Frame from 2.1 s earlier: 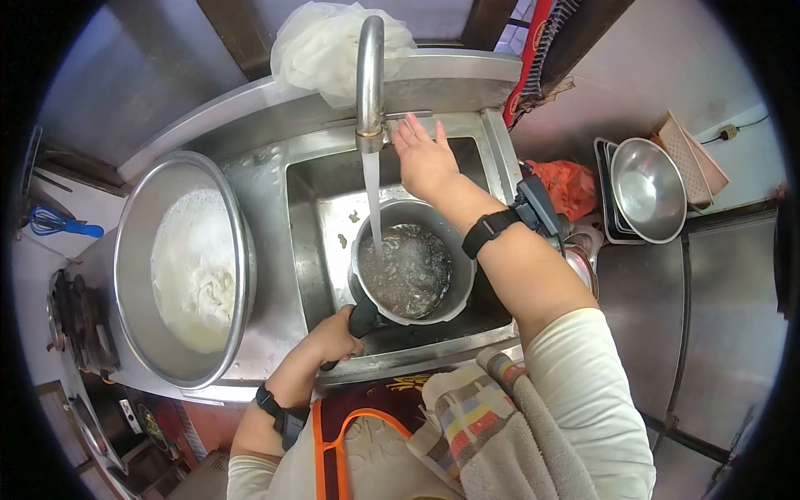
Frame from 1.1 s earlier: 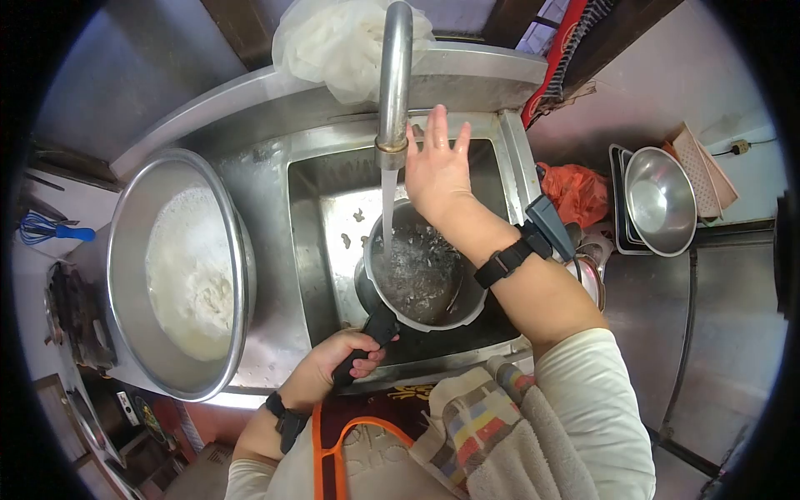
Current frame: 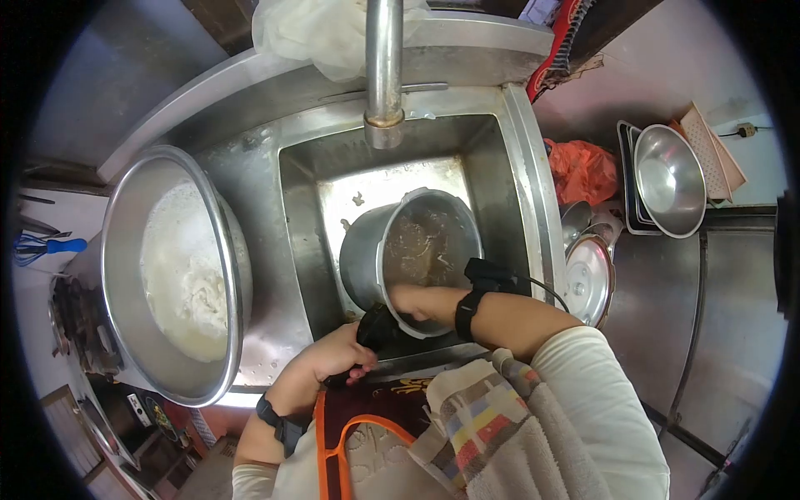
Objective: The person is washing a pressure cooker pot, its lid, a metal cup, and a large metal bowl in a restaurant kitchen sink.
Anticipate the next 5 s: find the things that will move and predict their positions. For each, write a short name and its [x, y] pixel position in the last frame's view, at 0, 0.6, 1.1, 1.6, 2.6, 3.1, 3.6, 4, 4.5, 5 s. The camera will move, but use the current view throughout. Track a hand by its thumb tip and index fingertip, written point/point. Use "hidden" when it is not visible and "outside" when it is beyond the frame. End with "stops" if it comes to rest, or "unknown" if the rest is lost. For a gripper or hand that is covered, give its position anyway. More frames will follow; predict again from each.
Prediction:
pressure cooker pot with black handle: [412, 262] [415, 266] [421, 264] [436, 258] [434, 252] [439, 257] [431, 255] [422, 254] stops
steel wool scrubber: hidden hidden hidden [436, 289] hidden hidden hidden [390, 287] [409, 264] [430, 239]
left hand: [374, 365]/[379, 349] [367, 366]/[375, 344] [371, 364]/[377, 335] [390, 332]/[403, 334] [389, 352]/[385, 343] [393, 354]/[383, 354] [387, 357]/[380, 344] [378, 355]/[374, 342] [377, 354]/[372, 349] [378, 353]/[374, 340]
right hand: [372, 301]/[368, 310] [427, 224]/[411, 215] [383, 308]/[376, 298] [453, 281]/[437, 268] [364, 250]/[358, 258] [433, 223]/[419, 211] [389, 304]/[389, 294] [405, 297]/[401, 284] [368, 210]/[355, 205] [423, 277]/[415, 263]

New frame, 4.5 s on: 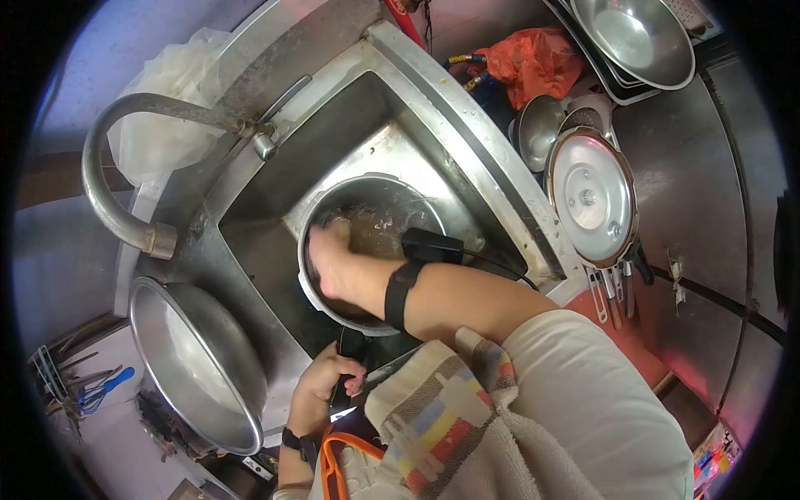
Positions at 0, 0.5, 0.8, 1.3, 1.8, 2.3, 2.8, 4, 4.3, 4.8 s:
pressure cooker pot with black handle: [372, 252] [368, 252] [363, 261] [324, 249] [327, 265] [323, 279] [321, 271] [333, 280] [337, 290] [336, 295]
steel wool scrubber: [393, 252] [398, 219] [353, 307] [399, 335] [408, 308] [373, 160] [298, 131] [258, 283] [277, 283] [304, 283]
left hand: [364, 367]/[360, 362] [361, 367]/[357, 354] [364, 376]/[361, 358] [325, 374]/[300, 331] [342, 386]/[318, 347] [350, 381]/[344, 354] [342, 376]/[336, 344] [315, 355]/[304, 318] [319, 356]/[310, 321] [320, 360]/[310, 323]
right hand: [310, 232]/[303, 232] [407, 261]/[397, 249] [331, 302]/[317, 296] [378, 335]/[383, 322] [384, 277]/[370, 287] [368, 136]/[350, 146] [280, 108]/[283, 117] [282, 292]/[261, 274] [297, 301]/[276, 287] [329, 294]/[309, 283]

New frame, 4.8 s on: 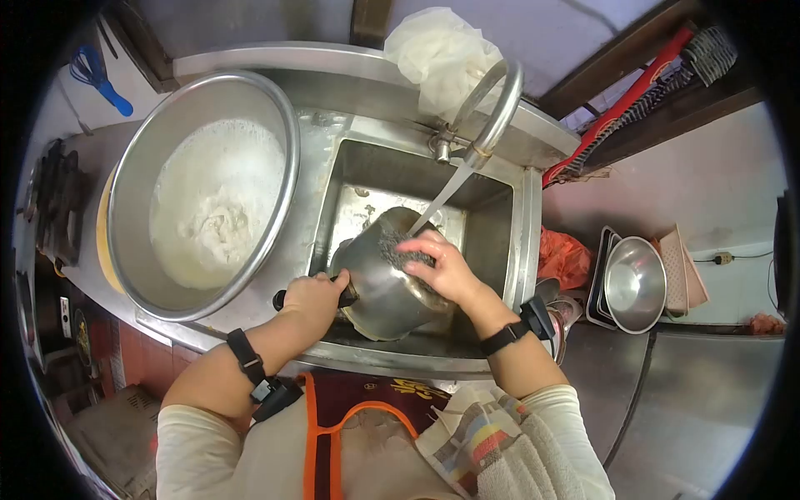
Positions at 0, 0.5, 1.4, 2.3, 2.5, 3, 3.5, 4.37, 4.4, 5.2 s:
pressure cooker pot with black handle: [390, 275] [386, 272] [392, 275] [385, 271] [390, 274] [408, 269] [406, 276] [407, 267] [408, 269] [423, 277]
steel wool scrubber: [399, 249] [399, 256] [372, 225] [391, 263] [384, 216] [367, 244] [411, 244] [390, 221] [399, 222] [509, 236]
left hand: [322, 304]/[342, 272] [323, 303]/[340, 274] [323, 304]/[340, 274] [322, 305]/[341, 275] [322, 306]/[341, 275] [325, 300]/[340, 273] [325, 302]/[343, 274] [325, 301]/[344, 270] [324, 302]/[345, 270] [358, 347]/[366, 327]
right hand: [408, 271]/[401, 252] [405, 265]/[400, 249] [383, 238]/[380, 229] [406, 276]/[398, 266] [391, 225]/[390, 218] [372, 256]/[373, 246] [410, 246]/[413, 238] [391, 240]/[394, 228] [398, 233]/[402, 222] [504, 246]/[513, 239]

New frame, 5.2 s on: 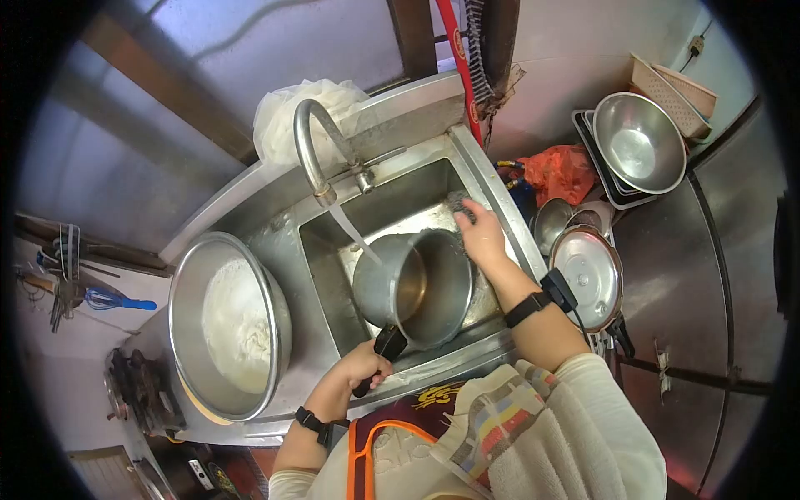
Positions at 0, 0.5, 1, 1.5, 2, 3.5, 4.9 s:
pressure cooker pot with black handle: [414, 287] [413, 282] [415, 282] [424, 281] [406, 270] [421, 280] [394, 281]
steel wool scrubber: [460, 204] [423, 229] [391, 251] hidden hidden [411, 248] [453, 152]
left hand: [391, 372]/[394, 353] [390, 368]/[388, 359] [387, 366]/[388, 357] [392, 363]/[392, 354] stops
right hand: [459, 216]/[468, 202] [392, 324]/[391, 328] [414, 259]/[404, 253] [389, 293]/[384, 299] [407, 320]/[403, 320] [438, 255]/[429, 251] [408, 187]/[403, 155]

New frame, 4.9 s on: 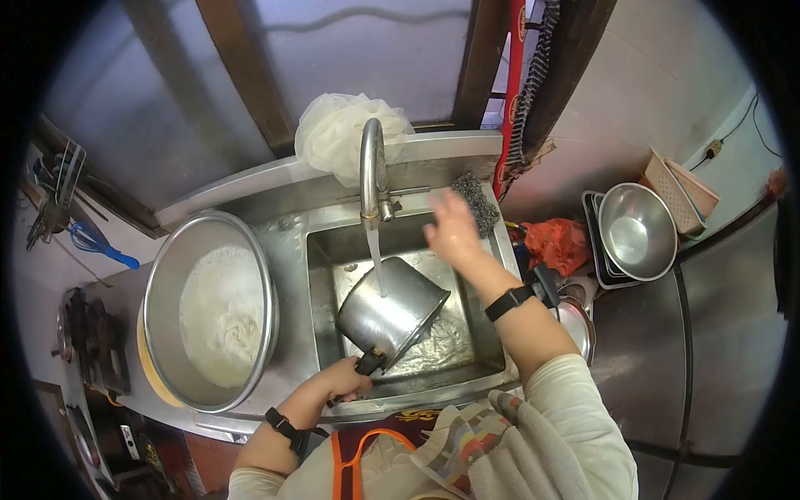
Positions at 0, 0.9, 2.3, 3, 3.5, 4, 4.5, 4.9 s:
pressure cooker pot with black handle: [391, 311] [399, 319] [372, 317] [118, 364] hidden hidden hidden [136, 373]
pressure cooker lid with black handle: [575, 327] [575, 327] [575, 327] [575, 327] [575, 327] [557, 318] [532, 306] [506, 294]
metal faucet lever: [409, 191] [410, 191] hidden [394, 203] stops
left hand: [372, 385]/[366, 374] [375, 395]/[368, 379] [338, 449]/[327, 405] outside/[199, 478] unknown
right hand: [430, 227]/[434, 197] [404, 239]/[398, 206] [574, 394]/[587, 388] [580, 411]/[587, 406] unknown

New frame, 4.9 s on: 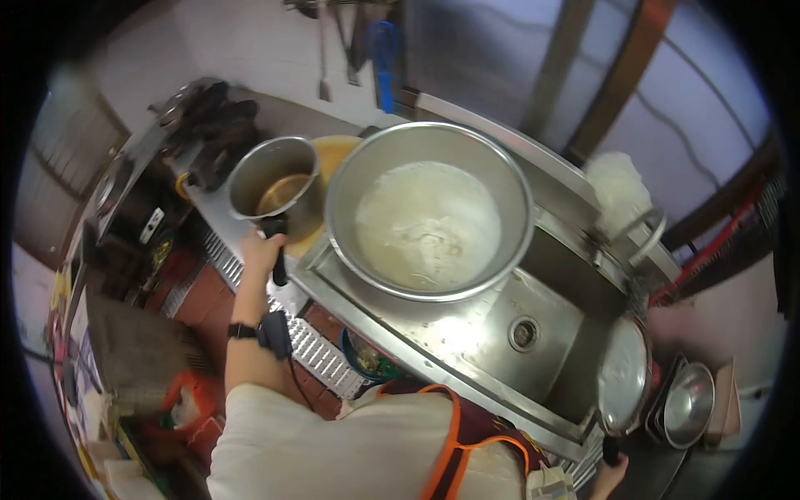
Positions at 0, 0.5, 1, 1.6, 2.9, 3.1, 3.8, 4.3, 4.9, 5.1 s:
pressure cooker lid with black handle: [624, 372] [547, 308] [571, 305] [564, 302] [570, 306] [572, 308] [570, 303] [568, 303] [568, 308] [570, 311]
left hand: [283, 237]/[273, 231] [528, 357]/[519, 358] [555, 322]/[560, 332] [532, 331]/[536, 341] [541, 336]/[543, 339] [544, 340]/[547, 339] [540, 361]/[552, 343] [520, 341]/[534, 316] [511, 325]/[533, 294] [499, 328]/[502, 298]
right hand: [604, 456]/[614, 450] [557, 397]/[571, 382] [577, 347]/[579, 341] [633, 257]/[623, 250] [580, 297]/[581, 288] [566, 299]/[568, 292] [565, 290]/[568, 286] [588, 293]/[583, 286] [609, 317]/[601, 309] [606, 321]/[600, 314]

